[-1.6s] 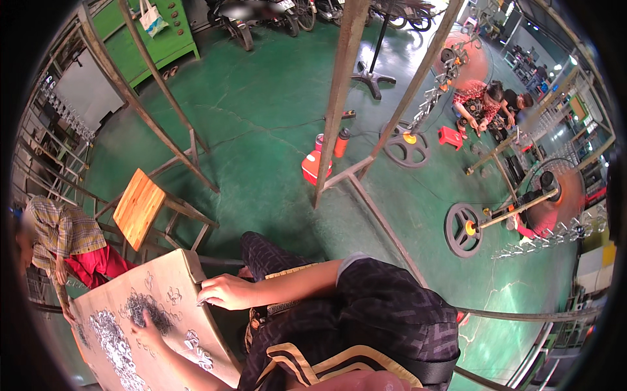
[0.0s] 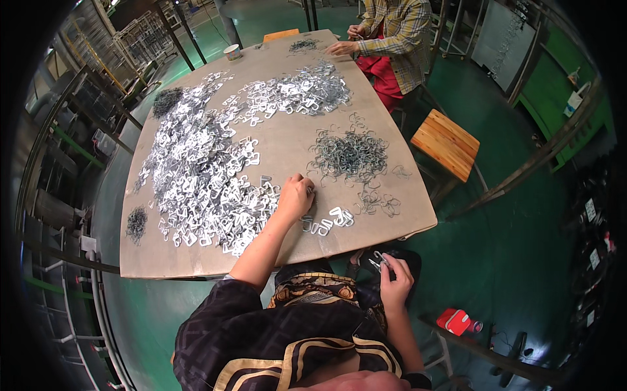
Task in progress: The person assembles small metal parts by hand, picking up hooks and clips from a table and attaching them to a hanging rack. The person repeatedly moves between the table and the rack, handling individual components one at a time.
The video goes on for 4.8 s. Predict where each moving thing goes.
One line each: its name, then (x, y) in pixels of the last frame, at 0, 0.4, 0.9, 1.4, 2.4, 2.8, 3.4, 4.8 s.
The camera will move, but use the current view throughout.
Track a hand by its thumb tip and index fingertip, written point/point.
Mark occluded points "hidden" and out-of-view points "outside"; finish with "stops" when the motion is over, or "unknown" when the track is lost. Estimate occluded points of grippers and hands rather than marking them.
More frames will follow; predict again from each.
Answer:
chain of linked metal hooks: (378, 261) (377, 258) (375, 258) (375, 258) (373, 257) (369, 255) (362, 262) (356, 260)
left hand: (312, 192)/(310, 187) (315, 190)/(304, 188) (364, 205)/(367, 195) (339, 179)/(344, 171) (350, 206)/(350, 205) (361, 253)/(361, 250) (356, 264)/(357, 260) (353, 260)/(353, 255)
right hand: (384, 265)/(386, 256) (384, 263)/(386, 253) (381, 263)/(382, 253) (381, 263)/(382, 254) (378, 262)/(380, 250) (372, 258)/(380, 241) (371, 251)/(374, 237) (360, 218)/(359, 215)

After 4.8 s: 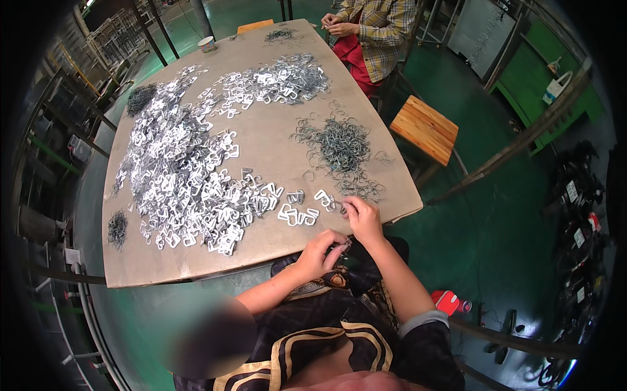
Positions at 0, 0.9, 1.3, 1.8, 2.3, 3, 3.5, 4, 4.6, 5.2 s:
chain of linked metal hooks: (345, 247) (358, 240) (358, 242) (353, 244) (355, 243) (359, 241) (350, 251) (342, 255) (346, 244) (350, 245)
flat silver hook: (322, 197) (322, 197) (322, 197) (322, 197) (322, 197) (322, 197) (322, 197) (332, 213) (350, 225) (354, 238)
left hand: (342, 248)/(342, 243) (341, 215)/(341, 212) (343, 195)/(342, 191) (337, 215)/(337, 209) (352, 199)/(351, 195) (353, 239)/(352, 233) (341, 250)/(340, 247) (338, 255)/(337, 251) (340, 247)/(339, 242) (335, 238)/(335, 231)
right hand: (345, 205)/(344, 203) (367, 243)/(365, 234) (366, 242)/(365, 233) (361, 244)/(359, 236) (362, 245)/(361, 236) (361, 245)/(369, 224) (361, 245)/(363, 233) (333, 218)/(336, 210) (354, 228)/(352, 226) (357, 239)/(362, 242)

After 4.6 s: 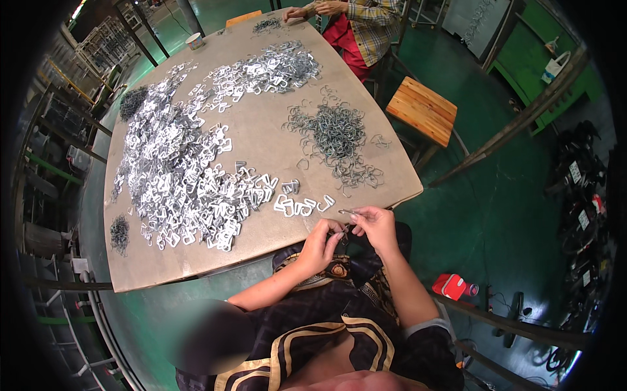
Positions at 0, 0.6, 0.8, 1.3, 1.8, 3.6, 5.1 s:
flat silver hook: (348, 213) (352, 226) (353, 226) hidden hidden hidden hidden
flat silver hook: (326, 203) (326, 203) hidden hidden hidden (347, 203) hidden
left hand: (339, 235)/(337, 231) (334, 227)/(333, 219) (329, 203)/(332, 194) (339, 199)/(339, 194) (343, 215)/(341, 215) (337, 242)/(337, 235) (336, 183)/(333, 184)
right hand: (352, 215)/(351, 213) (356, 227)/(361, 230) (358, 228)/(363, 229) (357, 230)/(362, 227) (352, 231)/(356, 228) (343, 206)/(346, 203) (358, 233)/(360, 230)

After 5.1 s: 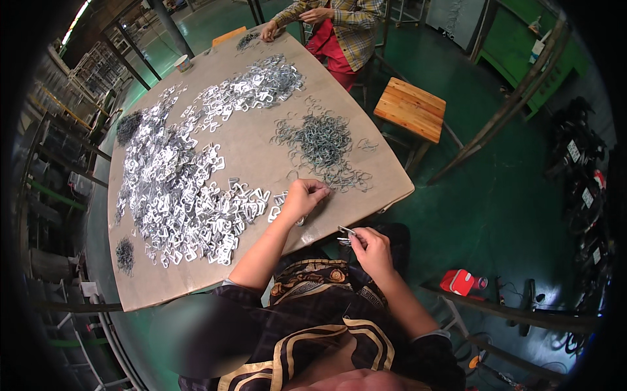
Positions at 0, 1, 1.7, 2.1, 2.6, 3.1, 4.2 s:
chain of linked metal hooks: (345, 236) (340, 236) (336, 246) (333, 255) (330, 255) (330, 247) (347, 233)
flat silver hook: (299, 217) (299, 217) (299, 217) (299, 217) (292, 218) (318, 212) hidden
thin dark wire ring: (328, 189) (336, 230) hidden hidden hidden hidden hidden
left hand: (327, 191)/(325, 191) (335, 235)/(333, 232) (329, 249)/(327, 243) (329, 257)/(327, 253) (326, 258)/(324, 254) (324, 251)/(322, 249) (329, 190)/(331, 185)
right hand: (351, 237)/(353, 234) (343, 239)/(345, 236) (341, 243)/(343, 241) (310, 225)/(302, 212) (295, 225)/(293, 213) (325, 221)/(321, 210) (359, 234)/(357, 226)

